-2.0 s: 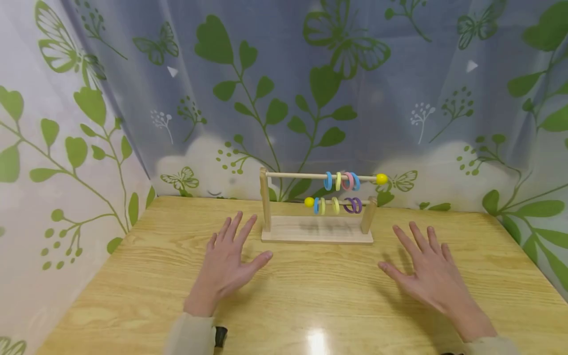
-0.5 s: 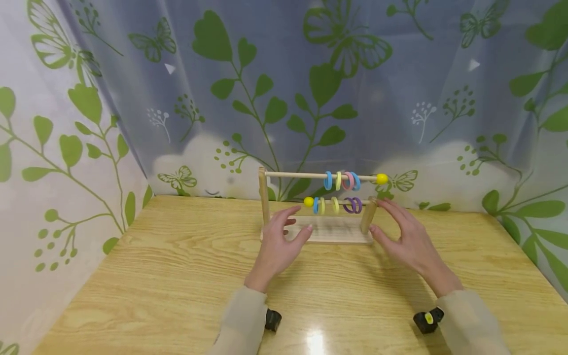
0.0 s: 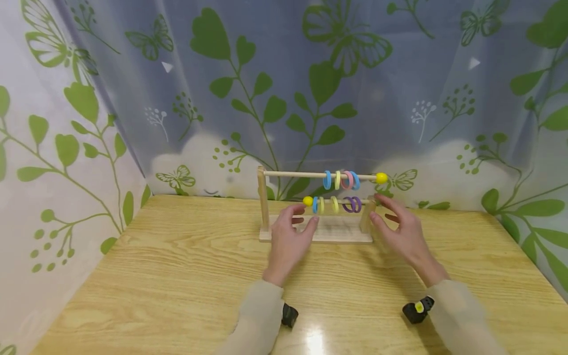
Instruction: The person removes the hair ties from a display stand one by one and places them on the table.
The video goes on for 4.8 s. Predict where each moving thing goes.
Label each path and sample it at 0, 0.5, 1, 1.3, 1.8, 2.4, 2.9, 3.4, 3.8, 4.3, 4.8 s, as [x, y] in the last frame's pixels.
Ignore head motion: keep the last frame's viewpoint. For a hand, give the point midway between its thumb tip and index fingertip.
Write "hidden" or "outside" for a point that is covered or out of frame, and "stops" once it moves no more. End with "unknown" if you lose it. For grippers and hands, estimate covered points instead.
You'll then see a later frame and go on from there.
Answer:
blue hair tie: [315, 205] [315, 205] [315, 204] [315, 204] [316, 204] [313, 204] [310, 202] [306, 202] [304, 201] [301, 202] [298, 206]
left hand: [311, 210] [314, 210] [316, 209] [316, 210] [317, 209] [313, 208] [310, 206] [307, 206] [305, 205] [302, 206] [295, 207]

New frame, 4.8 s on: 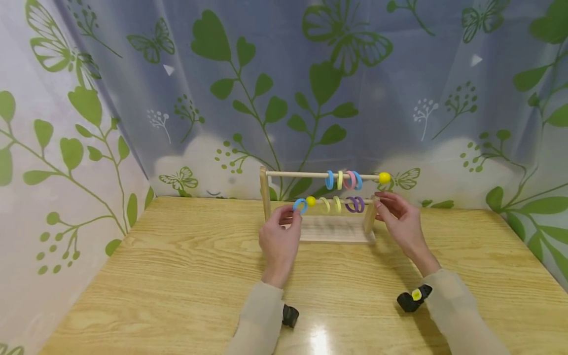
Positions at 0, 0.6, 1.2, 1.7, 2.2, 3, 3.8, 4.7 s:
blue hair tie: [300, 206] [300, 214] [299, 223] [302, 230] [301, 237] [293, 255] [287, 265] [286, 266]
left hand: [297, 207] [294, 212] [294, 219] [296, 225] [295, 231] [289, 245] [283, 256] [294, 238]

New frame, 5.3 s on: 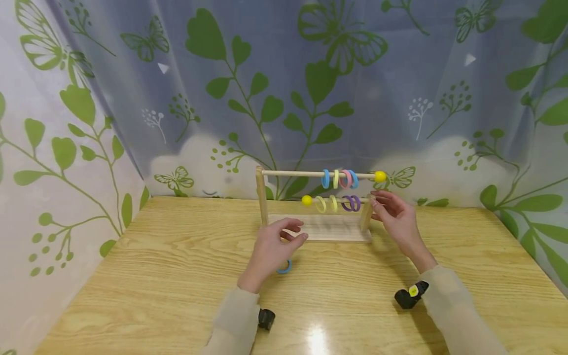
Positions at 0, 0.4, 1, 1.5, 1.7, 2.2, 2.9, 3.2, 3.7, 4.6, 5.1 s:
pale yellow hair tie: [319, 204] [319, 204] [319, 204] [319, 204] [319, 204] [320, 204] [321, 203] [320, 203] [318, 202] [311, 200] [308, 199]
left hand: [305, 228] [311, 222] [318, 213] [320, 209] [322, 208] [324, 207] [320, 207] [319, 207] [316, 205] [309, 204] [305, 203]

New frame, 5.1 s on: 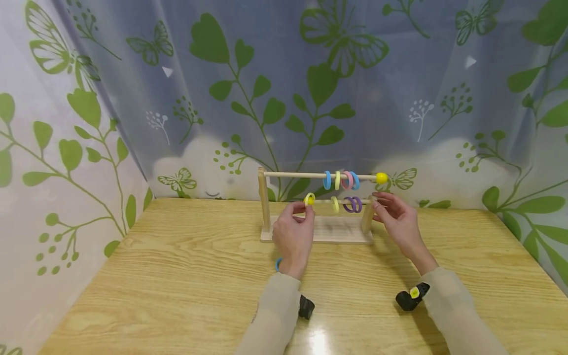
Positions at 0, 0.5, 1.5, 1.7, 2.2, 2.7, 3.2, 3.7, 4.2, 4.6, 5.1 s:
pale yellow hair tie: [310, 200] [305, 201] [294, 207] [295, 210] [300, 220] [302, 229] [303, 240] [304, 250] [303, 258] [303, 261] [302, 264]
left hand: [307, 204] [303, 204] [290, 206] [291, 208] [294, 216] [296, 225] [298, 235] [300, 243] [299, 250] stops

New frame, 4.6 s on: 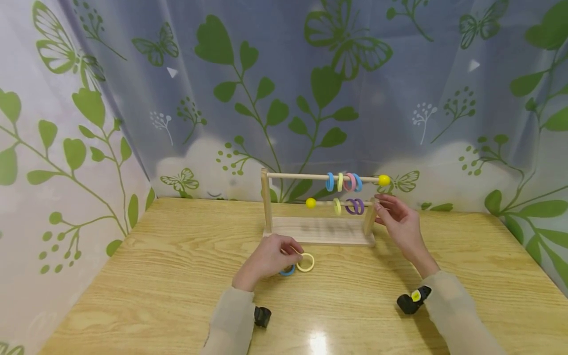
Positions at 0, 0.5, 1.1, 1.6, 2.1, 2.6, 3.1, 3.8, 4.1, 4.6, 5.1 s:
left hand: [302, 252] [301, 254] [303, 246] [310, 235] [318, 228] [324, 223] [329, 216] [336, 210] stops

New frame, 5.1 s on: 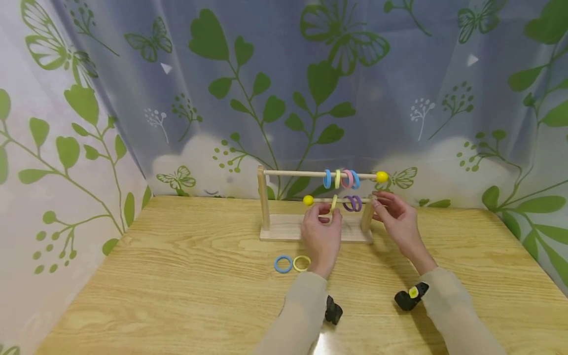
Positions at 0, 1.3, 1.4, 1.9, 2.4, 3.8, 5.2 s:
pale yellow hair tie: [334, 203] [325, 201] [324, 201] [319, 200] [312, 200] [297, 202] [304, 223]
left hand: [333, 206] [324, 204] [322, 204] [317, 204] [312, 202] [295, 203] [298, 219]

